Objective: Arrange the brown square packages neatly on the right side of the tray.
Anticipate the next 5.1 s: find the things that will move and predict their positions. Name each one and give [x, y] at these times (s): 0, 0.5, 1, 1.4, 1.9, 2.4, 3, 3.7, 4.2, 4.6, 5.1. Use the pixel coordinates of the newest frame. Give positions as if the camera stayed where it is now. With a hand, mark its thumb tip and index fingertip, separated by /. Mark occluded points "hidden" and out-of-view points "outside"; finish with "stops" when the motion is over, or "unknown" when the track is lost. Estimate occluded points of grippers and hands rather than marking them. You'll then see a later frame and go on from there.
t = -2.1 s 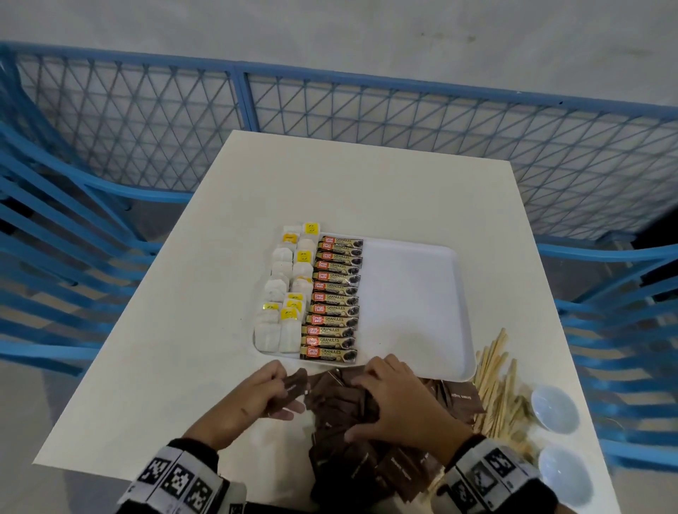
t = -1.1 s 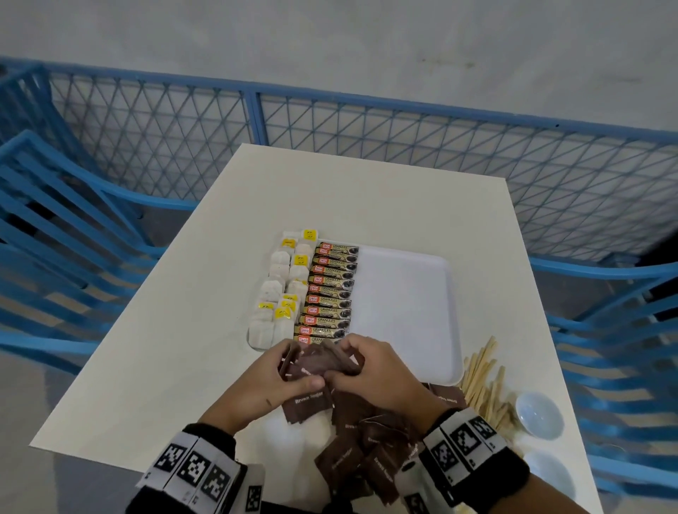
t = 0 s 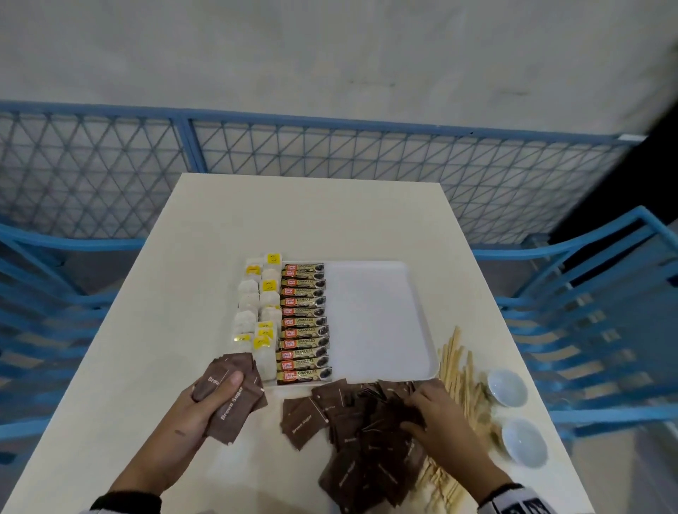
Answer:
bunch of brown sugar packets: [230, 394] [249, 382] [299, 360] [297, 353] [316, 354] [355, 341] [376, 348] [340, 331] [319, 319] [313, 325] [304, 318]
left hand: [247, 378]/[259, 373] [270, 366]/[278, 355] [318, 353]/[324, 329] [302, 316]/[329, 332] [336, 333]/[348, 334] [365, 325]/[384, 331] [368, 309]/[394, 314] [358, 327]/[364, 317] [327, 313]/[335, 302] [313, 299]/[322, 299] [316, 307]/[319, 300]
right hand: [399, 429]/[401, 407] [403, 411]/[414, 416] [353, 352]/[359, 354] [312, 341]/[318, 334] [293, 402]/[303, 292] [333, 374]/[331, 295] [367, 397]/[348, 313] [331, 362]/[316, 292] [329, 301]/[339, 308] [323, 296]/[324, 298] [322, 295]/[316, 294]

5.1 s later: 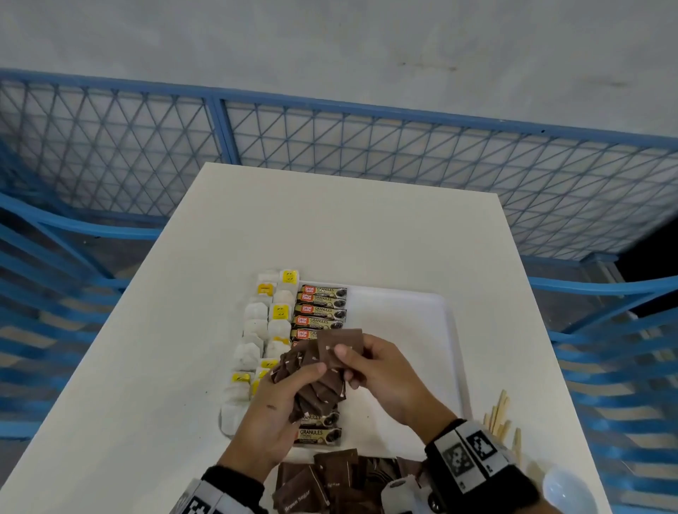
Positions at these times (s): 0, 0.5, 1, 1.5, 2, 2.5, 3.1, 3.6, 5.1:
bunch of brown sugar packets: [310, 382] [302, 366] [302, 361] [311, 361] [310, 359] [304, 358] [304, 358] [306, 357] [293, 356]
brown square sugar packet: [340, 346] [365, 285] [361, 282] [359, 283] [357, 274] stops
brown square sugar packet: hidden hidden hidden hidden [325, 336] [376, 307] [392, 287] [389, 291] hidden
left hand: [326, 368]/[332, 359] [309, 358]/[310, 340] [319, 358]/[312, 335] [319, 354]/[322, 336] [327, 349]/[325, 332] [316, 353]/[315, 335] [313, 350]/[312, 334] [317, 351]/[316, 332] [318, 356]/[305, 327]
right hand: [337, 347]/[330, 342] [371, 292]/[378, 290] [369, 290]/[378, 287] [367, 281]/[376, 281] [322, 351]/[333, 342] [384, 314]/[385, 308] [399, 293]/[404, 286] [403, 287]/[407, 276] [373, 298]/[378, 284]

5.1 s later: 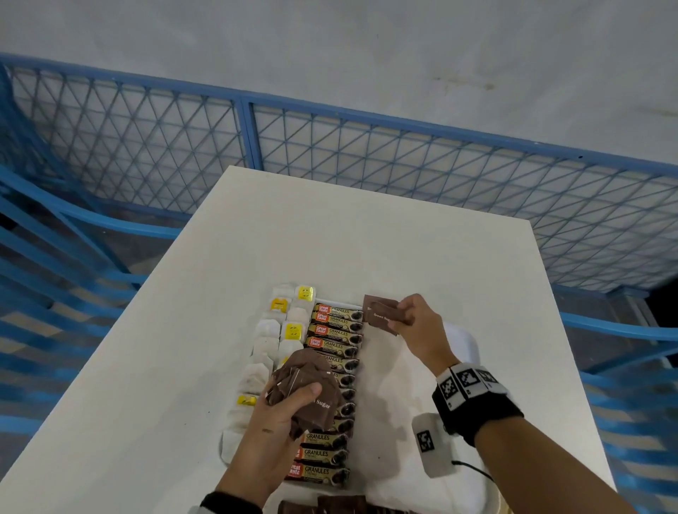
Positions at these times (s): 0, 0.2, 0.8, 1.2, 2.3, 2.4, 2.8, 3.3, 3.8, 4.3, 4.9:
brown square sugar packet: hidden hidden hidden hidden hidden hidden hidden hidden [336, 384] [346, 353] [379, 320]
left hand: [334, 397]/[319, 355] [333, 390]/[322, 363] [323, 390]/[321, 364] [332, 383]/[325, 357] [331, 388]/[328, 363] [327, 391]/[328, 364] [332, 384]/[327, 361] [334, 399]/[332, 358] [330, 376]/[332, 362] [321, 384]/[323, 362] [315, 382]/[314, 357]
right hand: [393, 325]/[399, 311] [390, 321]/[397, 305] [387, 320]/[396, 298] [338, 340]/[342, 353] [431, 336]/[430, 329] [430, 331]/[429, 325] [420, 323]/[434, 308] [399, 325]/[407, 322] [331, 395]/[338, 392] [357, 366]/[359, 352] [389, 321]/[391, 315]

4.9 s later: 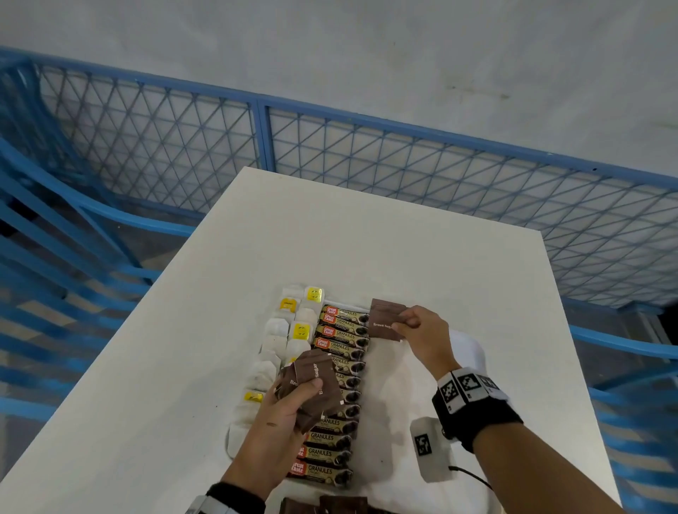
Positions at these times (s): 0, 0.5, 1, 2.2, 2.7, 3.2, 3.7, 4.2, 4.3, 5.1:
bunch of brown sugar packets: [311, 388] [316, 386] [323, 396] [318, 388] [324, 390] [320, 404] stops
brown square sugar packet: hidden hidden [335, 378] [420, 333] stops
brown square sugar packet: hidden hidden hidden hidden hidden [342, 384] [399, 335] [385, 329] [385, 329] [383, 337]
left hand: [322, 381]/[321, 357] [328, 387]/[328, 358] [339, 390]/[338, 364] [323, 384]/[329, 363] [335, 388]/[335, 365] [327, 393]/[335, 372] [318, 399]/[324, 378] [320, 399]/[325, 375] [321, 397]/[327, 374] [330, 394]/[335, 371]
right hand: [396, 325]/[398, 320] [394, 319]/[405, 316] [340, 373]/[328, 340] [426, 338]/[435, 335] [417, 335]/[426, 331] [339, 400]/[336, 380] [407, 346]/[395, 335] [390, 336]/[397, 341] [390, 337]/[397, 343] [341, 387]/[350, 408]

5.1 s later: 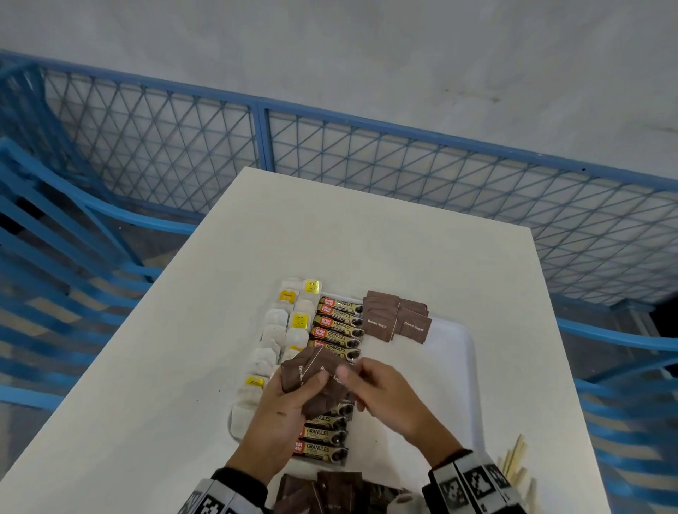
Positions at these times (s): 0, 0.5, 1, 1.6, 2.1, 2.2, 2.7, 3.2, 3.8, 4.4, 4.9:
bunch of brown sugar packets: [315, 379] [321, 384] [322, 383] [322, 384] [323, 403] [324, 402] [314, 401] [298, 397] [302, 392] [311, 391] [324, 398]
brown square sugar packet: [331, 369] [378, 344] [414, 330] [413, 330] [415, 337] stops
brown square sugar packet: hidden hidden hidden hidden [338, 396] [340, 395] [346, 390] [394, 335] [377, 330] stops
left hand: [327, 373]/[331, 352] [323, 384]/[334, 363] [326, 383]/[333, 360] [334, 383]/[338, 359] [347, 417]/[334, 380] [342, 402]/[336, 379] [322, 401]/[321, 379] [299, 401]/[311, 376] [310, 397]/[314, 369] [320, 387]/[322, 369] [327, 402]/[335, 376]
right hand: [337, 366]/[346, 388] [390, 360]/[389, 355] [422, 340]/[426, 339] [405, 339]/[411, 336] [337, 395]/[342, 401] [342, 395]/[342, 397] [340, 407]/[337, 378] [397, 349]/[393, 346] [380, 338]/[400, 329] [321, 403]/[337, 403] [393, 366]/[393, 363]

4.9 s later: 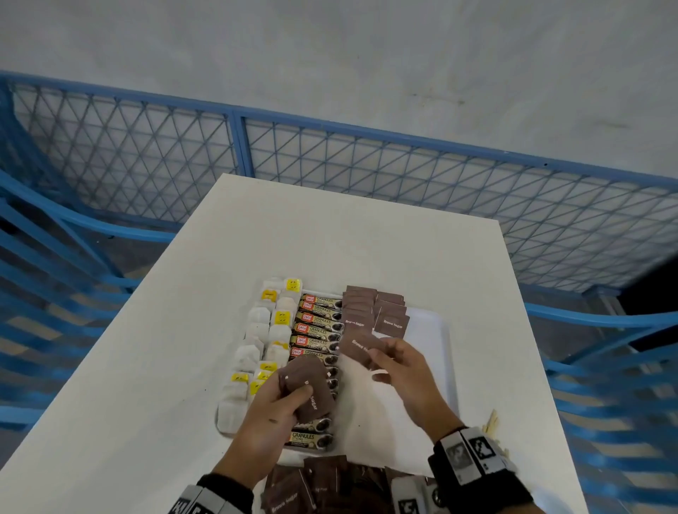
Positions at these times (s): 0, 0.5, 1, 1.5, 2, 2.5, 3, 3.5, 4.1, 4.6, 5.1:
brown square sugar packet: [361, 347] [391, 325] [387, 328] [394, 323] [394, 323] hidden hidden hidden hidden hidden hidden
brown square sugar packet: hidden hidden hidden [355, 358] [393, 339] [392, 333] stops
brown square sugar packet: hidden hidden hidden [318, 367] [346, 347] [359, 336] [357, 328] stops
handful of brown sugar packets: hidden hidden hidden hidden hidden hidden hidden [371, 482] [371, 482] [374, 493] [356, 475]
left hand: [309, 389]/[316, 365] [314, 386]/[312, 370] [319, 380]/[318, 365] [319, 367]/[330, 356] [331, 359]/[333, 347] [351, 331]/[351, 323] [346, 326]/[342, 317] [335, 356]/[334, 357] [297, 507]/[295, 454] [294, 503]/[285, 499] [353, 438]/[373, 450]
right hand: [371, 353]/[371, 350] [401, 327]/[408, 327] [393, 320]/[401, 325] [346, 372]/[346, 362] [399, 348]/[399, 345] [397, 340]/[409, 343] [395, 336]/[407, 329] [399, 350]/[400, 351] [367, 485]/[370, 459] [377, 490]/[370, 469] [367, 471]/[359, 459]

